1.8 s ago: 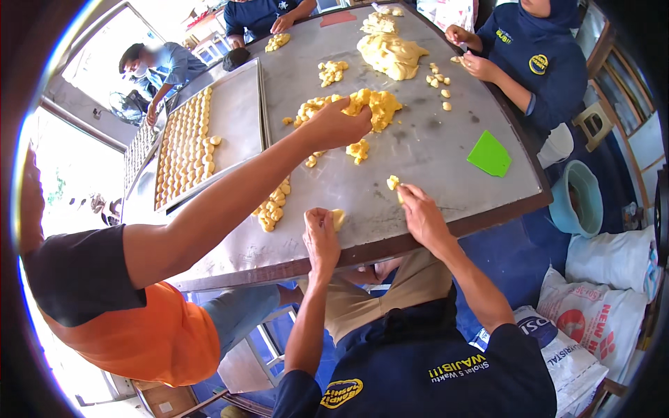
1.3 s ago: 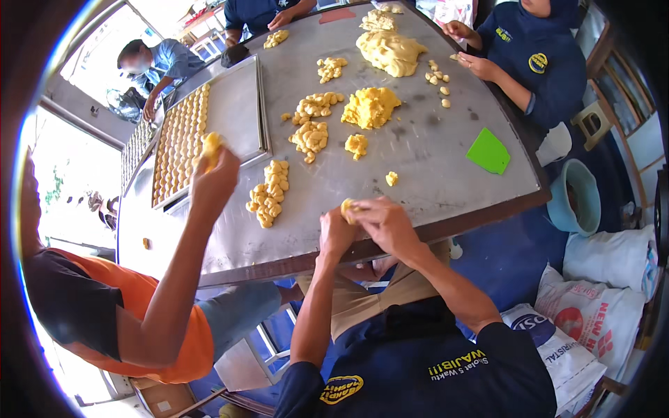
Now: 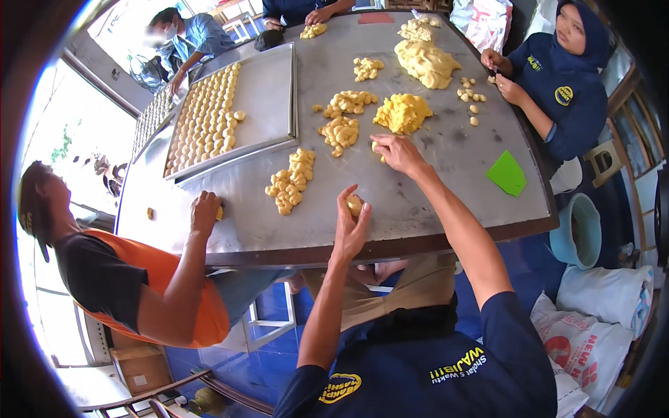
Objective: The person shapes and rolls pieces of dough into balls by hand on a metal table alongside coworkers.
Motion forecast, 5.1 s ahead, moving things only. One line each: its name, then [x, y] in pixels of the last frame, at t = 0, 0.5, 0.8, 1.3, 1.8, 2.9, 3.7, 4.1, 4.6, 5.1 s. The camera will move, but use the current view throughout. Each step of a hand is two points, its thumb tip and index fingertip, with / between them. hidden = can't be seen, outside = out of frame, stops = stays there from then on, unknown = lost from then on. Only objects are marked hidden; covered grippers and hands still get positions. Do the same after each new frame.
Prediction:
small yellow filling lump: [377, 147] [421, 178] [425, 185] [422, 186] [415, 181] [420, 179] stops
small pale dough piece: [354, 205] [358, 210] [347, 210] [344, 215] [240, 122] stops
small pale dough piece: hidden hidden hidden hidden hidden hidden [350, 221] [375, 202] [371, 211] [364, 212]
left hand: [363, 199]/[362, 195] [356, 201]/[359, 199] [347, 204]/[343, 198] [342, 176]/[335, 175] [266, 189]/[259, 173] [366, 186]/[351, 180] [344, 222]/[339, 218] [371, 195]/[370, 192] [376, 211]/[369, 207] [381, 211]/[372, 202]
right hand: [380, 143]/[374, 137] [423, 191]/[415, 177] [421, 198]/[417, 183] [421, 200]/[415, 182] [419, 186]/[420, 168] [433, 183]/[427, 178] [445, 189]/[444, 168] [412, 207]/[408, 189] [375, 215]/[369, 201] [369, 202]/[373, 185]

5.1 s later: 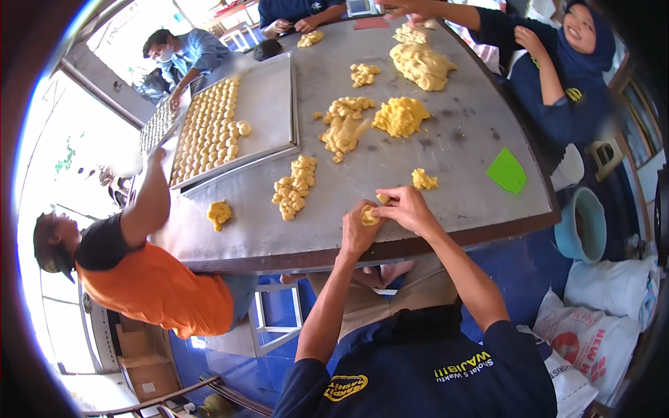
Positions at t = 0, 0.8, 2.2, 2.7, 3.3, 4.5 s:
small pale dough piece: [369, 216] [358, 214] [247, 129] stops
small pale dough piece: hidden hidden hidden [329, 207] [366, 217] [383, 221]
left hand: [386, 214]/[377, 206] [359, 209]/[363, 213] [276, 197]/[272, 175] [331, 209]/[323, 203] [363, 187]/[355, 184] [382, 220]/[378, 218]
right hand: [373, 206]/[377, 189] [438, 180]/[429, 170] [428, 191]/[424, 174] [427, 185]/[420, 176] [438, 193]/[432, 178] [385, 224]/[376, 211]

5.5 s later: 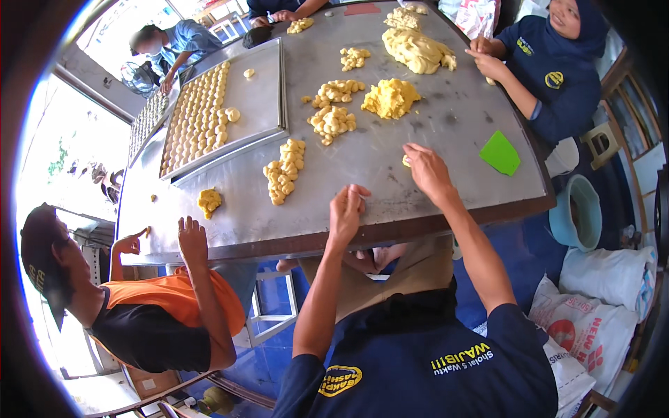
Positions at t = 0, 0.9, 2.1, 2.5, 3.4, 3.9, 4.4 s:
small yellow filling lump: [407, 160] [419, 170] [419, 171] [424, 170] [430, 170] [426, 171] [418, 165]
small pale dough piece: hidden [349, 193] [212, 88] stops
small pale dough piece: hidden hidden hidden hidden [337, 196] [345, 201] [352, 206]
left hand: [360, 186]/[367, 196] [352, 195]/[351, 193] [279, 168]/[280, 155] [264, 162]/[266, 167] [336, 190]/[340, 188] [354, 165]/[341, 163] [365, 170]/[354, 158]
right hand: [407, 159]/[402, 150] [427, 176]/[419, 164] [435, 173]/[433, 160] [428, 173]/[426, 160] [430, 173]/[428, 156] [429, 177]/[429, 159] [421, 173]/[417, 156]

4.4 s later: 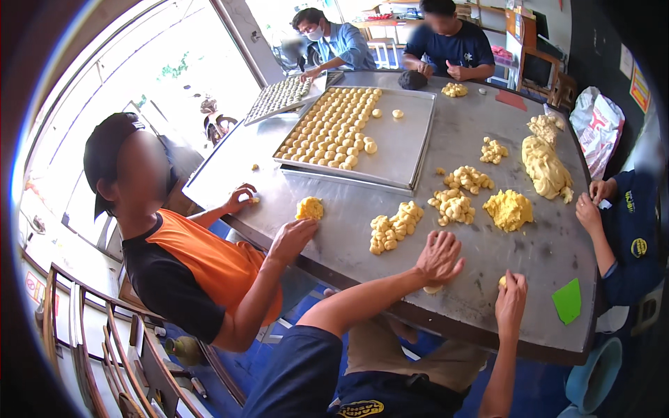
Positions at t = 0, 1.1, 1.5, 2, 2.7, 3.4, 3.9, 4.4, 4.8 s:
large yellow filling mound: [508, 209] [508, 209] [508, 209] [508, 209] [508, 209] [498, 215] [497, 213] [497, 251] [501, 271]
small pale dough piece: [432, 287] [439, 283] [477, 288] [454, 294] [451, 284] [449, 274] [447, 277] [445, 280] hidden
left hand: [460, 263]/[457, 248] [436, 272]/[434, 268] [474, 279]/[473, 277] [459, 297]/[459, 281] [453, 272]/[454, 284] [448, 267]/[456, 268] [451, 266]/[456, 270] [447, 265]/[453, 278] [450, 269]/[455, 279]
right hand: [501, 289]/[506, 272] [513, 293]/[515, 277] [481, 287]/[484, 276] [458, 293]/[456, 288] [493, 279]/[497, 269] [493, 195]/[508, 188] [497, 197]/[505, 193] [504, 246]/[512, 237] [509, 263]/[521, 244]

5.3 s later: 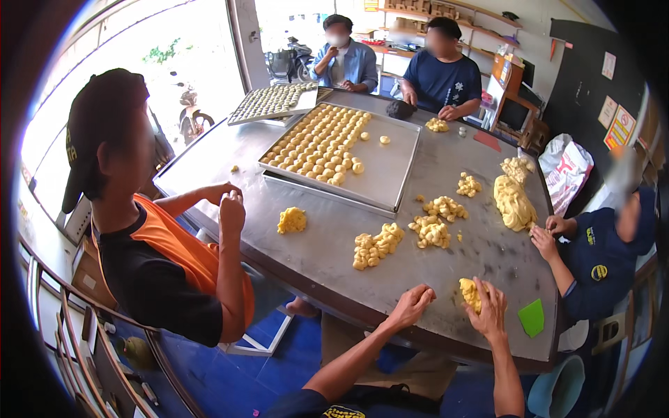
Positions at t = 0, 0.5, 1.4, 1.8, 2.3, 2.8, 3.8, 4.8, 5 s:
large yellow filling mound: [470, 294] [465, 296] [477, 259] [455, 234] [500, 270] [466, 273] [471, 281] stops
small pale dough piece: hidden hidden hidden hidden hidden [425, 290] [397, 291] [375, 150] [375, 150]
left hand: [431, 288]/[432, 294] [430, 290]/[431, 295] [428, 286]/[427, 296] [424, 288]/[424, 295] [428, 288]/[427, 296] [430, 287]/[431, 285] [421, 257]/[414, 255] [364, 239]/[361, 234] [364, 244]/[354, 238]
right hand: [465, 303]/[479, 275] [459, 306]/[473, 275] [471, 248]/[477, 238] [453, 232]/[458, 216] [498, 271]/[509, 258] [460, 277]/[473, 257] [468, 298]/[485, 284] [467, 311]/[486, 295] [466, 310]/[485, 294]

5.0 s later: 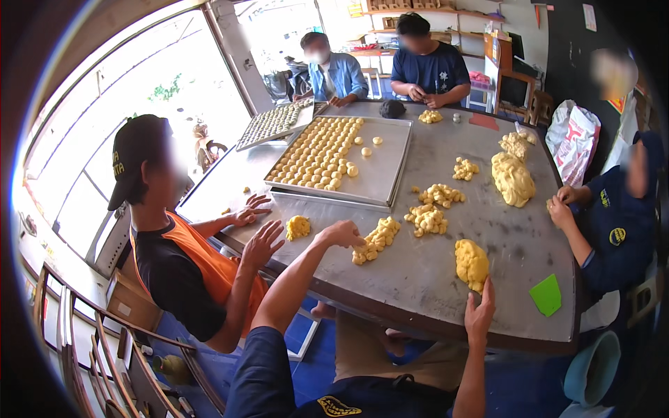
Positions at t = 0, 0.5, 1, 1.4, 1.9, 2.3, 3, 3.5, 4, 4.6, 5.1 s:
small pale dough piece: hidden hidden hidden hidden hidden [400, 286] [438, 282] [429, 284] [432, 293] [413, 276] [404, 275]
left hand: [363, 240]/[355, 235] [363, 232]/[361, 233] [361, 242]/[360, 242] [396, 278]/[393, 270] [421, 257]/[415, 248] [418, 258]/[411, 249] [436, 275]/[437, 274] [433, 287]/[431, 280] [442, 295]/[438, 286] [415, 274]/[417, 275] [406, 269]/[404, 264]
right hand: [472, 293]/[489, 274] [472, 289]/[490, 270] [479, 287]/[485, 272] [486, 297]/[494, 281] [490, 292]/[490, 281] [496, 303]/[499, 285] [455, 289]/[459, 274] [434, 286]/[432, 277] [433, 287]/[439, 272] [471, 285]/[482, 271] [473, 282]/[481, 272]

